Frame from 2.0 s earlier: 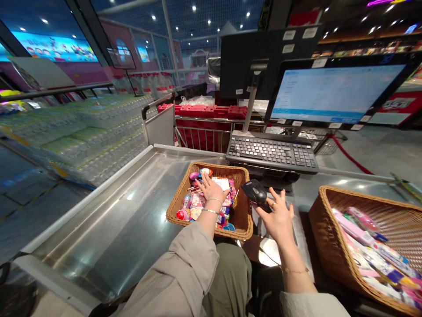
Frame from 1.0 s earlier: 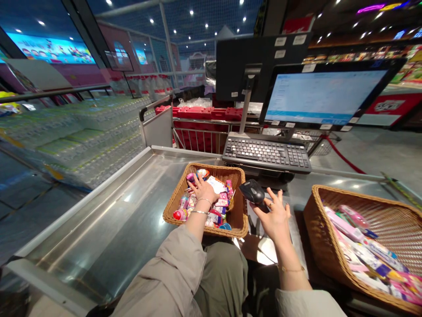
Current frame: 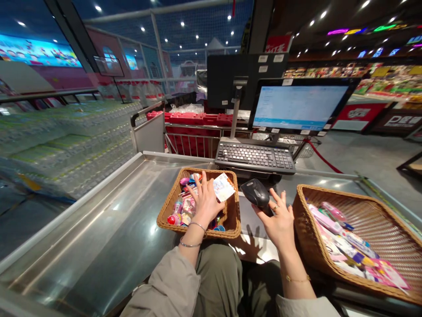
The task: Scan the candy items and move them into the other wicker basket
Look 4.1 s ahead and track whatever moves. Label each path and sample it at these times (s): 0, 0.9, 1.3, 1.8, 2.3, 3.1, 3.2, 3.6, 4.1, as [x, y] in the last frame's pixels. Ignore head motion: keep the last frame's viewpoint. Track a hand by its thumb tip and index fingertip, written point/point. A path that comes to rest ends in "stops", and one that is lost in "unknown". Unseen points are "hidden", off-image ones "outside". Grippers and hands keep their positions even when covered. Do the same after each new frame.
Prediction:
black handheld barcode scanner: [256, 193] [268, 198] [269, 199] [269, 199] [270, 199] [272, 200] [272, 200] [273, 201] [278, 201]
small white candy packet: [223, 187] [240, 190] [243, 191] [244, 191] [246, 190] [248, 191] stops
left hand: [222, 201]/[212, 180] [236, 205]/[231, 180] [239, 206]/[234, 180] [240, 205]/[235, 180] [240, 204]/[238, 180] [242, 204]/[240, 181] stops
right hand: [255, 205]/[258, 201] [270, 214]/[270, 205] [272, 214]/[272, 206] [270, 214]/[272, 204] [272, 214]/[274, 203] [274, 215]/[276, 204] [274, 215]/[276, 204] [275, 216]/[277, 206] [276, 215]/[279, 206]

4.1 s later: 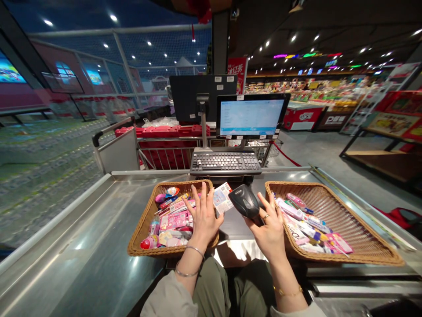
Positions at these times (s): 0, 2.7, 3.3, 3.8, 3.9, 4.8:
black handheld barcode scanner: [245, 202] [351, 218] [324, 209] [266, 200] [255, 201] [221, 205]
small white candy packet: [223, 198] [299, 200] hidden hidden hidden hidden
left hand: [219, 211]/[213, 189] [299, 211]/[291, 184] [255, 212]/[248, 191] [212, 213]/[205, 195] [204, 213]/[197, 196] [177, 229]/[177, 209]
right hand: [246, 216]/[247, 206] [332, 221]/[342, 225] [309, 215]/[316, 216] [261, 212]/[265, 205] [252, 213]/[257, 204] [220, 218]/[223, 209]

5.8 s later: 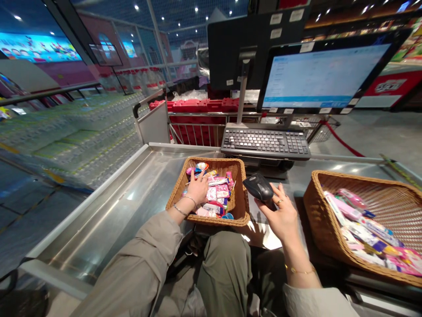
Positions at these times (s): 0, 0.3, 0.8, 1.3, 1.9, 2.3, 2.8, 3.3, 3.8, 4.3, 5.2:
black handheld barcode scanner: [259, 188] [260, 188] [265, 188] [266, 189] [267, 190] [271, 190] [283, 190] [288, 191] [286, 191] stops
flat pink candy packet: [211, 193] [217, 187] [219, 184] [218, 184] [220, 186] [230, 179] [248, 178] [256, 173] [259, 172] stops
left hand: [209, 199]/[211, 184] [216, 194]/[215, 179] [218, 189]/[216, 177] [211, 193]/[215, 179] [213, 192]/[216, 183] [220, 185]/[227, 172] [237, 184]/[244, 171] [243, 180]/[250, 167] [246, 178]/[252, 166] stops
right hand: [258, 201]/[260, 194] [259, 200]/[261, 194] [263, 201]/[265, 194] [264, 202]/[266, 194] [265, 202]/[267, 195] [268, 203]/[271, 195] [278, 204]/[283, 195] [284, 206]/[290, 195] stops

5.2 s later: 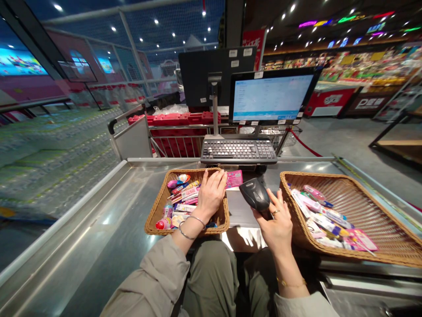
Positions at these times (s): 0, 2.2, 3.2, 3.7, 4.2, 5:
black handheld barcode scanner: [255, 194] [338, 198] [391, 217] [369, 202] [274, 183] [241, 187]
flat pink candy packet: [233, 179] [277, 181] [326, 210] [324, 222] stops
left hand: [224, 186]/[228, 174] [273, 191]/[278, 171] [331, 201]/[330, 172] [267, 195]/[267, 180] [207, 189]/[203, 174] [195, 202]/[194, 189]
right hand: [255, 208]/[258, 198] [323, 205]/[337, 202] [367, 217]/[365, 224] [347, 205]/[355, 209] [267, 195]/[271, 190] [239, 199]/[243, 195]

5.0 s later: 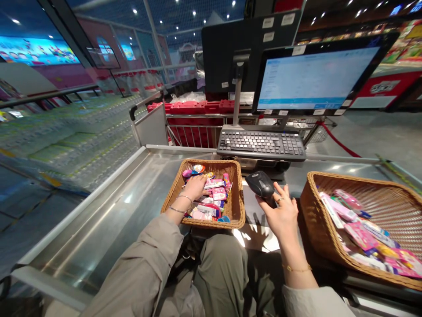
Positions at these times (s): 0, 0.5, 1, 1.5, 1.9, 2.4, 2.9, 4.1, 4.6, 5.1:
black handheld barcode scanner: [260, 184] [260, 185] [261, 186] [262, 188] [261, 188] [253, 186] [259, 187] [265, 194] [263, 195] [261, 196]
long narrow pink candy stick pack: [212, 182] [212, 182] [212, 182] [212, 183] [210, 183] [216, 181] [235, 176] [255, 176] stops
left hand: [208, 193]/[208, 180] [202, 190]/[199, 183] [202, 189]/[201, 182] [203, 188]/[204, 185] [200, 188]/[200, 187] [206, 185]/[207, 178] [220, 177]/[226, 169] [237, 177]/[245, 169] stops
right hand: [258, 196]/[262, 192] [259, 198]/[262, 194] [261, 199]/[262, 195] [262, 199]/[263, 195] [259, 200]/[262, 195] [253, 198]/[256, 191] [260, 200]/[263, 193] [271, 208]/[272, 197] stops

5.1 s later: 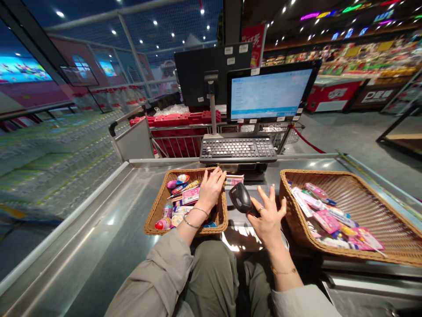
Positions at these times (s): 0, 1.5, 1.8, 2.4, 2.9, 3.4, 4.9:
black handheld barcode scanner: [241, 198] [240, 199] [240, 200] [249, 194] [280, 191] [323, 189] [323, 186]
long narrow pink candy stick pack: [233, 180] [232, 179] [233, 180] [239, 174] [259, 170] [287, 168] hidden
left hand: [220, 182]/[226, 173] [220, 181]/[226, 173] [220, 181]/[226, 172] [226, 178]/[231, 167] [245, 177]/[248, 163] [272, 177]/[274, 160] [260, 189]/[260, 172]
right hand: [251, 209]/[248, 200] [250, 209]/[248, 201] [250, 209]/[248, 201] [255, 207]/[256, 196] [278, 204]/[285, 195] [307, 197]/[321, 196] [309, 194]/[319, 193]

